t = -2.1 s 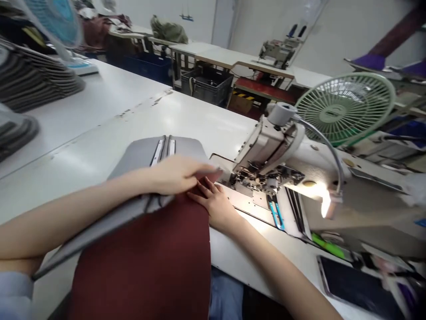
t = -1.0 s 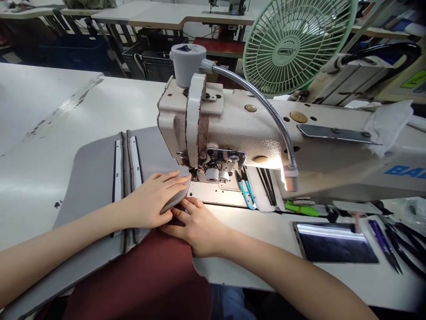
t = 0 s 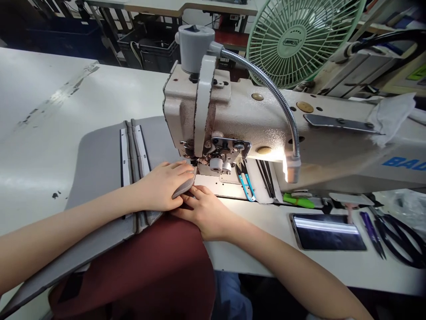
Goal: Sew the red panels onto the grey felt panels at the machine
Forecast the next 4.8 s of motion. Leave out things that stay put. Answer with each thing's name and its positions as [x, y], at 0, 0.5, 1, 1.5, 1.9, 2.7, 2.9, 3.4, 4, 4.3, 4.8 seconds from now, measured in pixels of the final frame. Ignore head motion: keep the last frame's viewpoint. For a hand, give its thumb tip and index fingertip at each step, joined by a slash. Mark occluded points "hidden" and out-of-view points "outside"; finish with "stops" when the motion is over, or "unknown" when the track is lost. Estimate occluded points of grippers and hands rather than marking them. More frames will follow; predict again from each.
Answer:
grey felt panel with white strips: [125, 176] [124, 176] [127, 174] [131, 170] [134, 162] [115, 173] [114, 171] [109, 168] [121, 144] [115, 157] [116, 155]
red panel with grey backing: [143, 271] [143, 274] [148, 269] [157, 258] [149, 256] [154, 268] [149, 270] [101, 262] [135, 245] [142, 238] [142, 237]
left hand: [180, 194]/[192, 180] [180, 195]/[193, 180] [177, 191]/[188, 188] [186, 177]/[189, 180] [153, 183]/[182, 179] [186, 178]/[190, 182] [185, 179]/[185, 181] [189, 173]/[190, 176] [158, 199]/[159, 205] [173, 197]/[190, 179] [174, 197]/[192, 183]
right hand: [185, 224]/[171, 211] [184, 226]/[170, 212] [190, 213]/[180, 202] [200, 213]/[184, 191] [196, 200]/[185, 184] [188, 189]/[185, 184] [184, 209]/[180, 187] [179, 206]/[177, 190] [166, 252]/[155, 235] [167, 250]/[157, 232] [166, 251]/[157, 232]

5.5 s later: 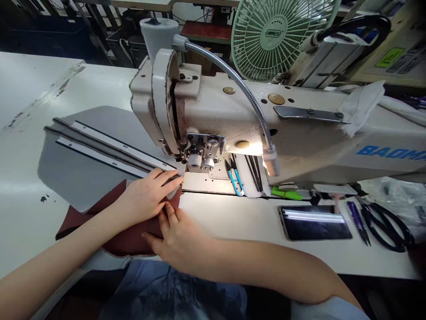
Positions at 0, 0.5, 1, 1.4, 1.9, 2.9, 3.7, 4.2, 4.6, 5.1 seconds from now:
grey felt panel with white strips: [99, 155] [98, 155] [98, 154] [100, 152] [100, 150] [95, 149] [98, 144] [87, 133] [93, 126] [97, 116]
red panel with grey backing: [130, 236] [130, 236] [132, 234] [137, 215] [142, 216] [138, 206] [138, 204] [121, 205] [124, 185] [128, 170]
left hand: [161, 194]/[181, 179] [162, 194]/[179, 178] [165, 191]/[182, 177] [168, 174]/[181, 167] [176, 182]/[183, 173] [174, 169]/[176, 173] [175, 170]/[178, 175] [168, 205]/[179, 195] [166, 193]/[179, 184] [172, 181]/[178, 185]
right hand: [155, 248]/[147, 230] [155, 248]/[145, 230] [161, 245]/[155, 228] [168, 222]/[154, 214] [170, 219]/[155, 210] [172, 208]/[157, 201] [176, 193]/[166, 191] [169, 238]/[160, 223] [164, 220]/[163, 207] [166, 217]/[166, 196]

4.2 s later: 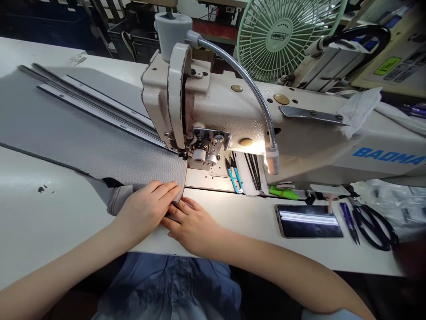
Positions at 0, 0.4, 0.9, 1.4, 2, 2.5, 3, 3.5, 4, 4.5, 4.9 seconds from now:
grey felt panel with white strips: [93, 124] [98, 118] [103, 108] [105, 103] [108, 102] [112, 97] [108, 99] [102, 127] [38, 159] [92, 167] [109, 164]
red panel with grey backing: [123, 197] [126, 178] [131, 164] [136, 148] [137, 138] [137, 138] [132, 137] [64, 160] outside outside [53, 279]
left hand: [170, 200]/[181, 190] [167, 188]/[180, 180] [174, 176]/[180, 181] [174, 168]/[180, 172] [174, 155]/[179, 158] [175, 156]/[178, 159] [175, 154]/[178, 156] [102, 184]/[104, 181] unknown
right hand: [169, 232]/[160, 217] [164, 214]/[164, 202] [167, 211]/[167, 192] [168, 197]/[171, 177] [171, 185]/[171, 167] [171, 184]/[169, 170] [171, 184]/[163, 174] [172, 194]/[161, 184] [149, 184]/[150, 186] [168, 196]/[167, 195] [184, 186]/[182, 188]

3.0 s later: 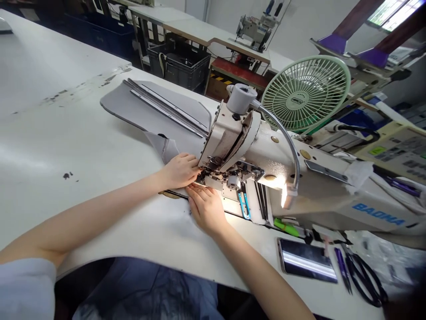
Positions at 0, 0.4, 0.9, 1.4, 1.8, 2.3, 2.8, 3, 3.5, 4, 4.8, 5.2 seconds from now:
grey felt panel with white strips: [156, 114] [148, 137] [88, 152] [132, 169] [141, 168] [145, 167] [137, 174] [134, 175] [136, 175] [141, 175] [147, 170] [143, 171]
red panel with grey backing: [165, 148] [109, 157] outside outside [72, 274] [87, 269] [69, 284] [61, 290] [61, 286] [74, 279] [106, 259] [98, 266]
white plastic strip with black edge: hidden hidden hidden hidden hidden hidden hidden hidden [232, 300] [178, 279] [181, 262] [181, 263]
left hand: [196, 171]/[197, 173] [132, 185]/[131, 183] unknown
right hand: [190, 199]/[184, 187] [192, 209]/[183, 197] [169, 193]/[168, 195] [183, 209]/[180, 208] [198, 203]/[195, 204] [240, 190]/[242, 187] [249, 188]/[249, 192] [250, 190]/[251, 194] outside [194, 220]/[190, 215] [192, 219]/[187, 209] [193, 217]/[188, 209]

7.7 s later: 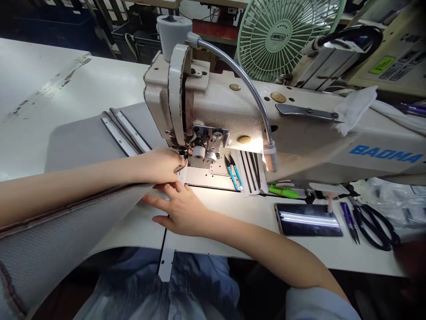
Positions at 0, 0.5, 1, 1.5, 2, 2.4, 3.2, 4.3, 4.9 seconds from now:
grey felt panel with white strips: [106, 147] [93, 162] [93, 157] [96, 148] [107, 151] [107, 138] [112, 131] [111, 113] [119, 96]
red panel with grey backing: [60, 244] [74, 263] [85, 261] [101, 238] [88, 215] [94, 197] [107, 184] [133, 159] [139, 140]
white plastic strip with black edge: [172, 222] [169, 219] [171, 214] [173, 202] [171, 211] [175, 196] [181, 184] [186, 176] hidden
left hand: [174, 174]/[175, 176] [179, 174]/[181, 175] [181, 175]/[186, 169] [181, 170]/[183, 170] [174, 187]/[182, 175] [176, 173]/[185, 168] [174, 173]/[180, 174] [176, 168]/[182, 171] [179, 164]/[185, 164]
right hand: [152, 220]/[147, 199] [170, 210]/[174, 191] [172, 206]/[177, 196] [172, 205]/[176, 189] [170, 213]/[175, 203] [173, 204]/[175, 191] [180, 195]/[179, 197] [185, 182]/[184, 176] [188, 178]/[182, 175]

